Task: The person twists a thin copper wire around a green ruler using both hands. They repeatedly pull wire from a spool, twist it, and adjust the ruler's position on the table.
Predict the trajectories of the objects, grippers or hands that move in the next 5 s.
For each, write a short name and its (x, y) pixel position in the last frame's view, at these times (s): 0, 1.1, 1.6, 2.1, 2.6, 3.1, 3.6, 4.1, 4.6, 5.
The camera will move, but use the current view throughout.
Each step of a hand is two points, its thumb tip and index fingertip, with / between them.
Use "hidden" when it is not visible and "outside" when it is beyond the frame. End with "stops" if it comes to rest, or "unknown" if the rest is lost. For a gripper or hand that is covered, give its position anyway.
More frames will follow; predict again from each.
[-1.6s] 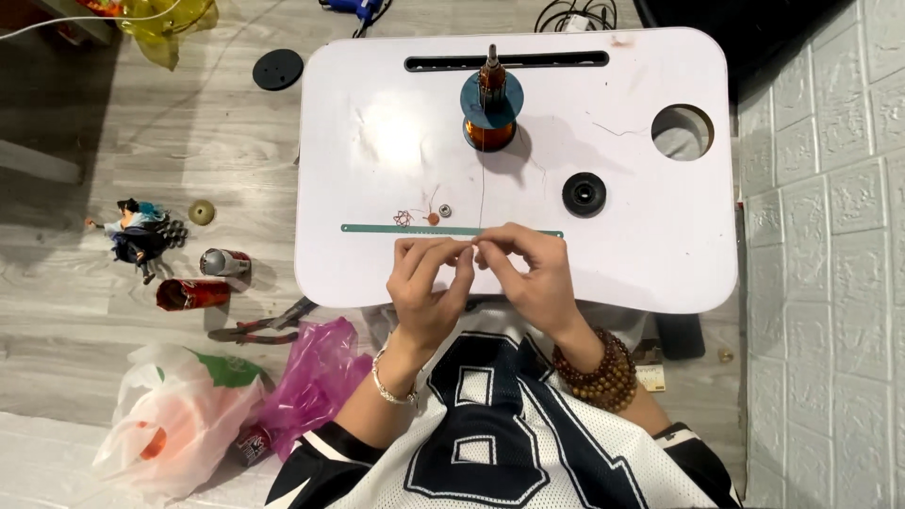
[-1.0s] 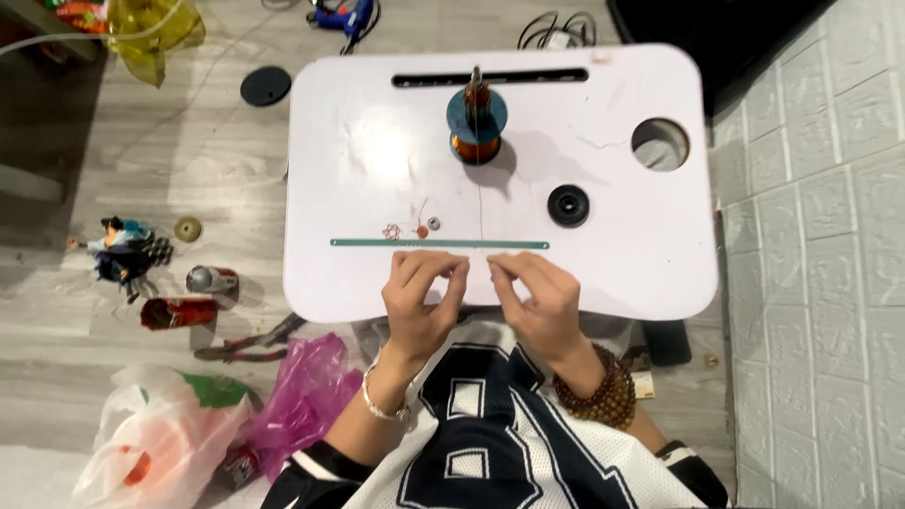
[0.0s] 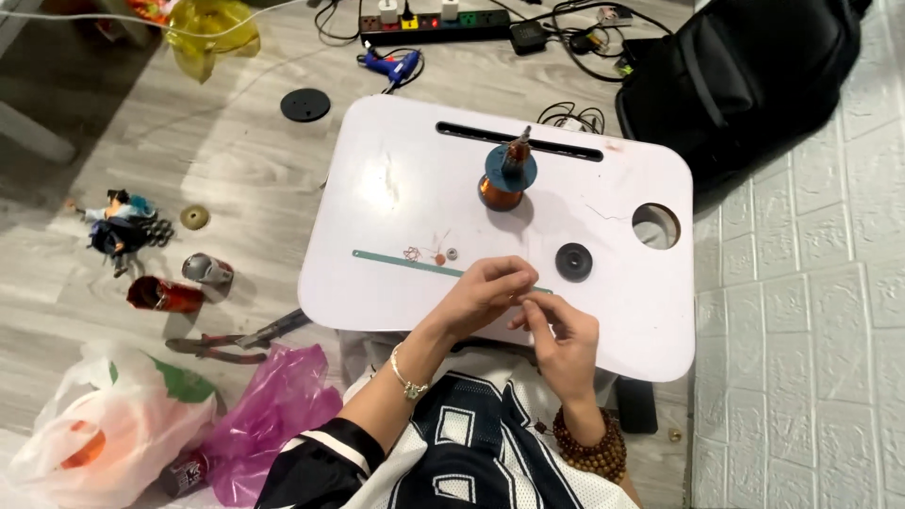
thin copper wire strand: (523, 287) (515, 275) (517, 276) (516, 288) (517, 278) (512, 268) (497, 241) (491, 229) stops
left hand: (527, 275)/(536, 281) (525, 190)/(536, 198) (524, 183)/(535, 192) (523, 257)/(532, 267) (523, 279)/(529, 288) (507, 282)/(518, 292) (472, 268)/(487, 265) (431, 235)/(440, 237) (421, 258)/(431, 266) (416, 288)/(421, 295)
right hand: (524, 304)/(513, 303) (517, 313)/(506, 313) (519, 310)/(508, 309) (520, 308)/(508, 308) (527, 306)/(515, 305) (579, 229)/(571, 220) outside outside outside outside

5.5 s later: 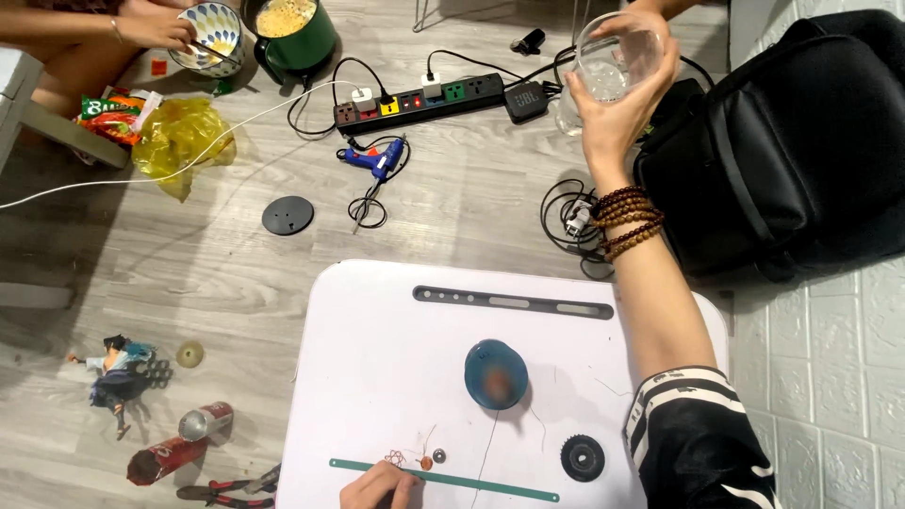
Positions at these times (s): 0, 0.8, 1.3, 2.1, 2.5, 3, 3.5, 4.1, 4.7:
clear plastic cup: (611, 68) (681, 181) outside hidden outside hidden hidden hidden hidden
left hand: (413, 480)/(416, 489) (424, 470)/(429, 476) (426, 458)/(432, 466) (439, 445)/(449, 445) (439, 447)/(449, 448) (443, 434)/(451, 435) (442, 418)/(450, 423) (444, 410)/(453, 417) (447, 405)/(453, 412)
right hand: (571, 74)/(672, 38) (603, 193)/(776, 122) outside outside outside outside outside outside outside

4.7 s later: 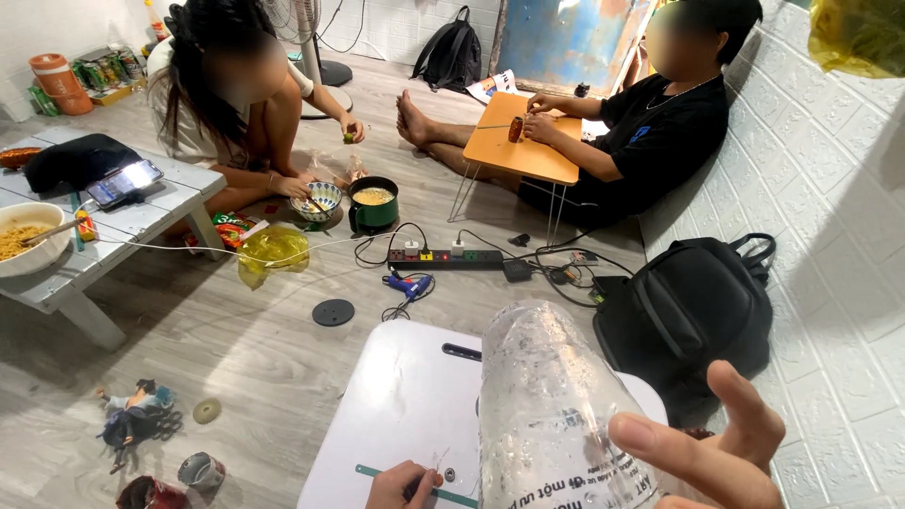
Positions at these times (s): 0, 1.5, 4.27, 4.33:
left hand: (434, 476)/(438, 487) (433, 475)/(436, 486) outside outside
right hand: (568, 468)/(626, 500) (571, 454)/(620, 472) (536, 300)/(567, 268) (537, 300)/(570, 270)

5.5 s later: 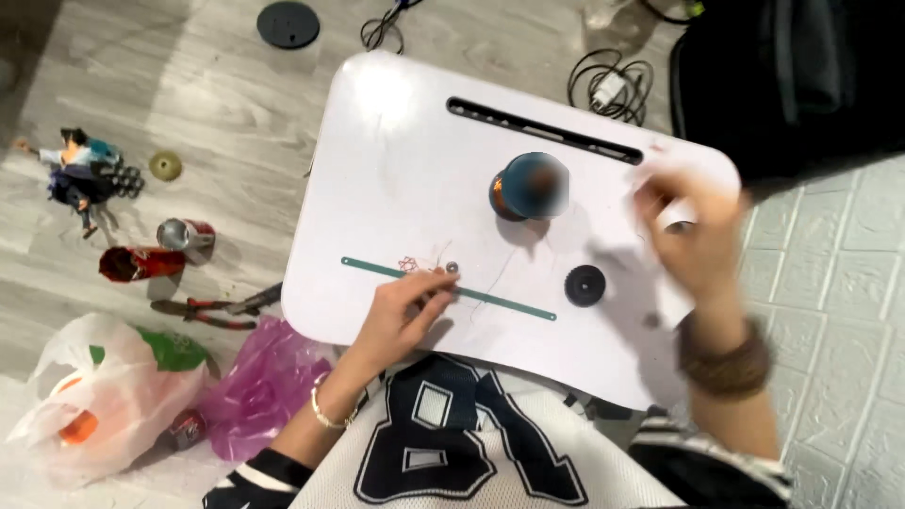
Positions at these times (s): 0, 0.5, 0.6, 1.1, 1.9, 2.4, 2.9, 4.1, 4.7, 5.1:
green saw-blade ruler: (458, 291) (458, 291) (458, 291) (458, 291) (458, 291) (458, 291) (458, 292) (375, 197) (366, 195) (374, 185)
thin copper wire strand: (495, 283) (508, 307) (514, 306) (524, 339) (543, 401) (534, 435) stops
small silver metal nut: (452, 267) (452, 267) (452, 267) (452, 267) (452, 267) (452, 267) (452, 267) (452, 267) (424, 237) (426, 217)
left hand: (451, 300)/(459, 283) (502, 343)/(508, 332) (508, 348)/(515, 338) (498, 356)/(504, 351) (500, 354)/(504, 351) (465, 329)/(479, 318) (453, 314)/(456, 285) (418, 270)/(428, 239) (432, 286)/(426, 249) (483, 301)/(495, 270)
right hand: (628, 203)/(632, 179) (517, 345)/(508, 337) (520, 344)/(512, 343) (528, 354)/(523, 355) (549, 354)/(539, 354) (540, 382)/(534, 371) (562, 344)/(564, 333) (557, 308)/(559, 293) (529, 286)/(574, 168) (508, 211)/(543, 148)

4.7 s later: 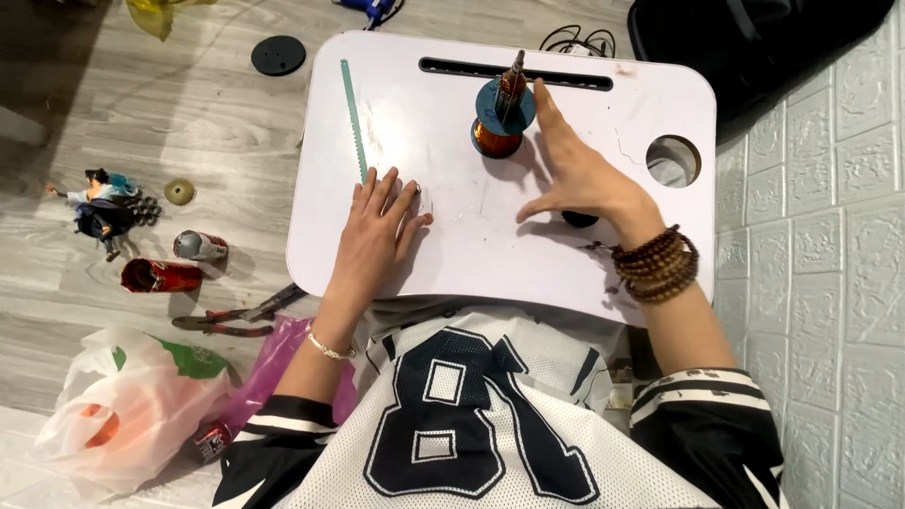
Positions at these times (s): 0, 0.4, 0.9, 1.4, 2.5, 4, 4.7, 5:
blue spool of copper wire: (502, 115) (504, 114) (544, 155) (544, 142) stops
thin copper wire strand: (481, 195) (481, 195) (538, 216) (541, 208) (537, 201) (547, 199) (515, 234) (517, 254)
small copper wire spiral: (427, 218) (430, 208) (434, 198) stops
small silver metal nut: (416, 188) (422, 170) stops
left hand: (424, 220)/(415, 185) (468, 208)/(478, 184) (521, 266)/(534, 264) (521, 267)/(529, 268) (519, 273)/(510, 279) (508, 263)/(518, 266) (502, 279)/(514, 262) (509, 283)/(515, 274)
right hand: (522, 218)/(541, 82) (488, 140)/(507, 64) (518, 174)/(544, 121) (532, 277)/(529, 277) (532, 182)/(582, 137) (510, 283)/(509, 286) (521, 282)/(515, 280) (517, 285)/(512, 285)

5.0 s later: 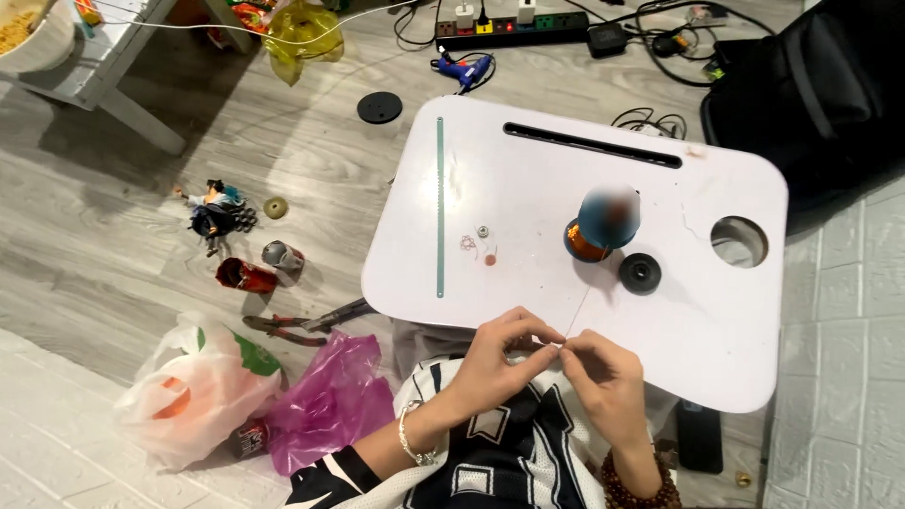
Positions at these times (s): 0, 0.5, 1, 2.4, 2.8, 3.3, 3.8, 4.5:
thin copper wire strand: (570, 328) (573, 334) (569, 328) (548, 332) (582, 307) (578, 320) (566, 326) (561, 326)
left hand: (554, 353)/(561, 345) (564, 353)/(564, 350) (562, 352)/(559, 350) (547, 361)/(539, 362) (530, 347)/(536, 342) (565, 349)/(569, 355) (556, 344)/(561, 336) (544, 330)/(551, 322)
right hand: (561, 356)/(556, 355) (572, 359)/(569, 363) (566, 354)/(561, 358) (558, 319)/(548, 318) (573, 316)/(567, 331) (576, 320)/(569, 334) (564, 346)/(563, 334) (563, 344)/(562, 337)

